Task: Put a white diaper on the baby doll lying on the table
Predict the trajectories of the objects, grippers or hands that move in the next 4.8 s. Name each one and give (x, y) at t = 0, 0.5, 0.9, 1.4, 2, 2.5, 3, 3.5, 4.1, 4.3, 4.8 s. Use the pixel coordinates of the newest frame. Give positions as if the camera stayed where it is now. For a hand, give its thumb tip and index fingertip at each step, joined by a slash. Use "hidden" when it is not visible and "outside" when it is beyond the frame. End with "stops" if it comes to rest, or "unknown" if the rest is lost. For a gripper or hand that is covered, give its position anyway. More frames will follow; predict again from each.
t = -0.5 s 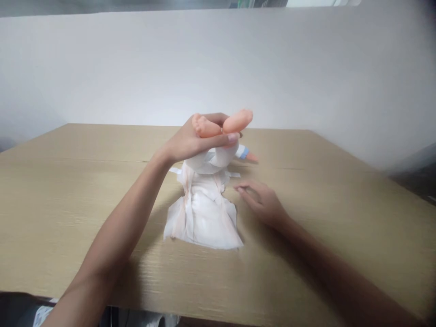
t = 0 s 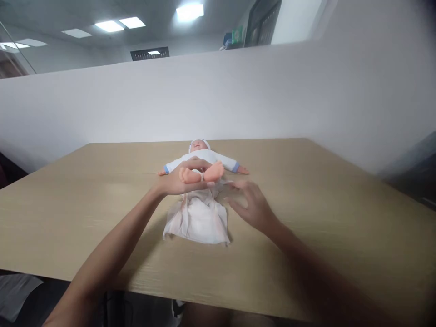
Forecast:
white diaper: (199, 211) (199, 211) (199, 211) (199, 211) (199, 211) (200, 210) (200, 203) (202, 185) (201, 177) (201, 178) (201, 183)
left hand: (214, 187)/(216, 177) (204, 225)/(212, 210) (187, 222)/(189, 212) (173, 228)/(184, 214) (173, 235)/(184, 216) (175, 250)/(188, 215) (184, 207)/(188, 205) (189, 180)/(191, 178) (189, 164)/(194, 169) unknown
right hand: (227, 198)/(228, 186) (214, 212)/(212, 193) (232, 214)/(214, 208) (232, 214)/(223, 212) (230, 217)/(220, 213) (237, 241)/(218, 213) (221, 213)/(216, 212) (217, 187)/(214, 183) (214, 170)/(212, 168) (215, 170)/(212, 168) (216, 168)/(213, 172)

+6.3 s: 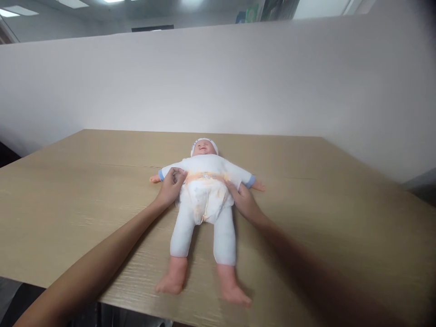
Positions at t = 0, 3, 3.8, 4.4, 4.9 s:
white diaper: (206, 195) (205, 199) (205, 197) (199, 199) (196, 199)
left hand: (187, 171)/(183, 175) (216, 176)/(222, 160) (189, 184)/(193, 179) (176, 195)/(170, 194) (172, 183)/(168, 180)
right hand: (225, 180)/(222, 178) (215, 160)/(221, 171) (210, 174)/(216, 169) (192, 190)/(186, 183) (195, 192)/(180, 194)

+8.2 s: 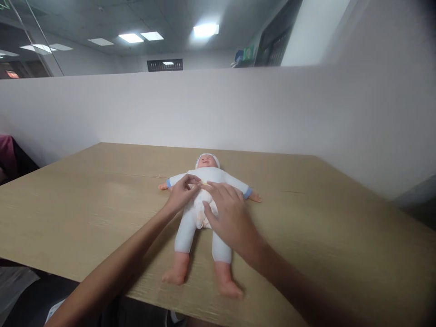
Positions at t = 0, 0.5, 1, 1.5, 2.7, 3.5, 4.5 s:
left hand: (203, 185)/(200, 182) (197, 228)/(194, 225) (205, 225)/(194, 223) (200, 221)/(196, 224) (201, 223)/(191, 213) (199, 225)/(196, 217) (197, 217)/(198, 214)
right hand: (207, 200)/(201, 190) (214, 249)/(211, 246) (226, 232)/(224, 229) (209, 224)/(213, 222) (216, 225)/(223, 219) (216, 225)/(217, 219) (214, 223)/(216, 218)

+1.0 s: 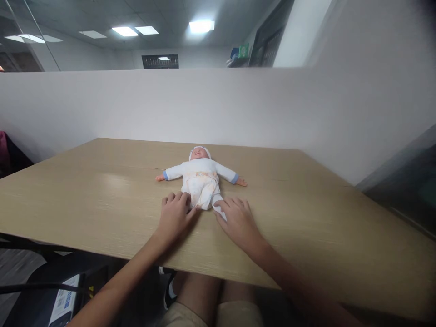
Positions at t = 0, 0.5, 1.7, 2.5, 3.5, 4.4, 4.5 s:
left hand: (198, 206)/(189, 205) (194, 203)/(191, 205) (195, 205)/(187, 197) (194, 205)/(191, 200) (192, 197)/(193, 197) (196, 196)/(192, 200) (197, 195)/(195, 196)
right hand: (216, 211)/(215, 209) (202, 206)/(205, 204) (208, 206)/(214, 201) (207, 205)/(209, 201) (206, 203)/(208, 200) (205, 201)/(206, 202) (206, 198)/(205, 199)

